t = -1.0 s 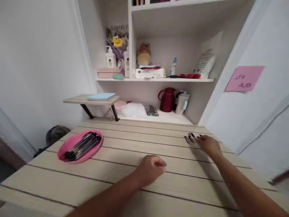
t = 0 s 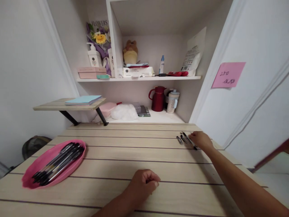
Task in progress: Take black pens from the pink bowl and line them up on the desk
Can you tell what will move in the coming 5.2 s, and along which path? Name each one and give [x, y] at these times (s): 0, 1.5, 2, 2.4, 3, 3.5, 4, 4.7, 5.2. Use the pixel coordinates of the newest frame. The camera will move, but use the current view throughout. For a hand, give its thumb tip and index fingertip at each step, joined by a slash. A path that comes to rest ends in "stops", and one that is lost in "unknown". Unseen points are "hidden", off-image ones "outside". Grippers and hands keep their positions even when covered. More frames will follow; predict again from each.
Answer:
black gel pen: hidden [71, 152] [142, 166] [143, 166] [140, 169] [96, 143] hidden hidden hidden
clear and black pen cap: [179, 140] [164, 151] [161, 150] [155, 155] [150, 161] [105, 135] hidden hidden hidden
left hand: [159, 185]/[160, 185] [69, 156]/[71, 157] [136, 176]/[139, 171] [139, 174]/[141, 169] [137, 175]/[142, 174] [94, 150]/[97, 144] [61, 163]/[64, 160] [160, 180]/[163, 178] [163, 185]/[166, 183]
right hand: [190, 136]/[191, 139] [161, 152]/[164, 157] [160, 153]/[159, 149] [154, 157]/[153, 155] [145, 164]/[144, 163] [147, 164]/[144, 163] [144, 169]/[143, 167] [167, 148]/[167, 150] [193, 145]/[194, 148]

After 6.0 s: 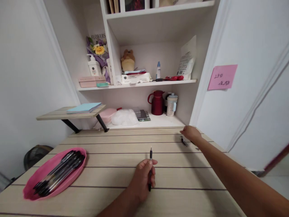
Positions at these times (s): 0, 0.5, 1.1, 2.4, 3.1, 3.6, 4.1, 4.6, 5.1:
small silver pen tip cone: hidden hidden [164, 148] [161, 156] stops
left hand: [152, 161]/[155, 163] [153, 161]/[157, 164] [156, 167]/[159, 163] [158, 169]/[161, 168] stops
right hand: [180, 131]/[181, 130] [170, 131]/[172, 127] [166, 148]/[166, 145] [160, 156]/[160, 150] [159, 156]/[161, 162] [161, 155]/[159, 158] [161, 158]/[160, 159] [160, 157]/[161, 160] [163, 154]/[159, 156]

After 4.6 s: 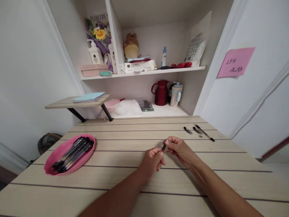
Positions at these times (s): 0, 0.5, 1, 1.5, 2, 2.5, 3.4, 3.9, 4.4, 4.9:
black gel pen: [160, 154] [161, 154] [159, 152] [159, 152] [160, 153] [160, 155] [146, 141] [71, 150] hidden hidden
clear and black pen cap: [188, 130] [188, 130] [188, 130] [180, 132] [172, 134] [165, 143] [149, 131] [74, 144] hidden hidden
left hand: [164, 153]/[167, 152] [163, 152]/[166, 152] [162, 150]/[165, 150] [162, 150]/[165, 149] [163, 153]/[167, 151] [163, 155]/[166, 155] [148, 140]/[150, 140] [76, 149]/[77, 150] [118, 145]/[119, 142] [183, 166]/[184, 165]
right hand: [165, 142]/[165, 144] [168, 138]/[164, 141] [170, 130]/[167, 135] [180, 133]/[179, 133] [173, 133]/[171, 131] [165, 143]/[164, 142] [165, 146]/[165, 150] [163, 152]/[163, 152] [164, 151]/[164, 154] [208, 136]/[210, 138]

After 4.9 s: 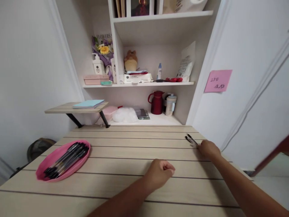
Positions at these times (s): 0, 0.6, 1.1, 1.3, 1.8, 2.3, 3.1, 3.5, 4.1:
black gel pen: [195, 142] [158, 156] [160, 159] [161, 160] [165, 160] stops
small silver pen tip cone: [192, 146] [192, 146] [185, 145] [181, 144] [171, 142] [171, 148] stops
left hand: [173, 173]/[175, 173] [156, 150]/[159, 151] [158, 151]/[162, 156] [160, 153]/[164, 158] [167, 158]/[169, 163] stops
right hand: [199, 145]/[201, 147] [163, 161]/[166, 166] [192, 144]/[190, 147] [189, 145]/[186, 144] [173, 142]/[171, 138] [171, 147]/[169, 141] [171, 147]/[167, 146] stops

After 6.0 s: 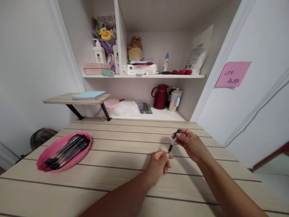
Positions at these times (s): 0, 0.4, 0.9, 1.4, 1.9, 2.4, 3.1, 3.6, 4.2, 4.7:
black gel pen: [168, 155] [168, 155] [166, 155] [165, 155] [160, 159] [155, 166] [69, 150] hidden hidden hidden
clear and black pen cap: [177, 136] [179, 136] [171, 145] [169, 145] [165, 150] [159, 157] [72, 145] hidden hidden hidden
left hand: [169, 155]/[172, 159] [169, 155]/[172, 159] [168, 155]/[171, 158] [167, 155]/[169, 159] [162, 161]/[164, 165] [154, 168]/[157, 174] [67, 155]/[72, 150] [66, 152]/[69, 149] [67, 151]/[70, 148] [63, 153]/[66, 150]
right hand: [177, 134]/[178, 133] [179, 135]/[182, 132] [170, 144]/[168, 140] [168, 144]/[168, 145] [163, 154]/[166, 161] unknown

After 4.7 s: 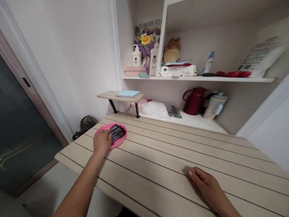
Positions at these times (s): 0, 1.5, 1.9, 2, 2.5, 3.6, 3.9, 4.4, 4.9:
left hand: [111, 135]/[111, 133] [107, 148]/[105, 141] [105, 147]/[102, 140] [108, 147]/[106, 139] [153, 142]/[152, 123] [152, 131]/[151, 115] [149, 134]/[147, 133] [100, 139]/[96, 137] [108, 144]/[106, 143]
right hand: [189, 173]/[194, 183] [191, 196]/[197, 206] [193, 195]/[195, 204] [199, 193]/[196, 188] [231, 166]/[273, 150] [215, 142]/[234, 126] [194, 153]/[193, 150] [188, 161]/[188, 163] [188, 166]/[191, 172]

